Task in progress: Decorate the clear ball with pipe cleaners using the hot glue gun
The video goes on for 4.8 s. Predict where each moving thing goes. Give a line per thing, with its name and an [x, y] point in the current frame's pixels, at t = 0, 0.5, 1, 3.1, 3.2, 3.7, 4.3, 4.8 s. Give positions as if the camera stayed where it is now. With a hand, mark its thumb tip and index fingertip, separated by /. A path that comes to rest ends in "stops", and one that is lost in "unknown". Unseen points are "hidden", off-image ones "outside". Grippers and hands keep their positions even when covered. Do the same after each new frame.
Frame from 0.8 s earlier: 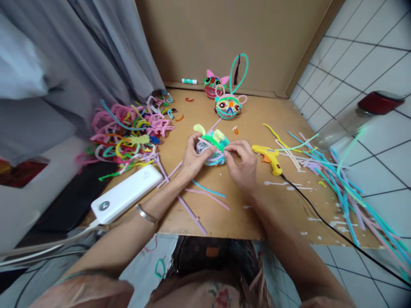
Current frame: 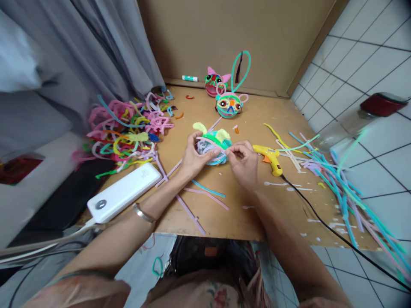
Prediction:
left hand: [220, 152]/[202, 134] [220, 152]/[202, 134] [218, 153]/[203, 135] [221, 156]/[207, 136] [219, 153]/[207, 137] [208, 141]/[207, 143] [210, 142]/[204, 148] [209, 142]/[202, 148]
right hand: [228, 151]/[227, 155] [226, 152]/[228, 154] [224, 153]/[233, 147] [221, 157]/[233, 148] [222, 158]/[234, 148] [228, 158]/[236, 148] [230, 157]/[236, 148] [231, 156]/[235, 148]

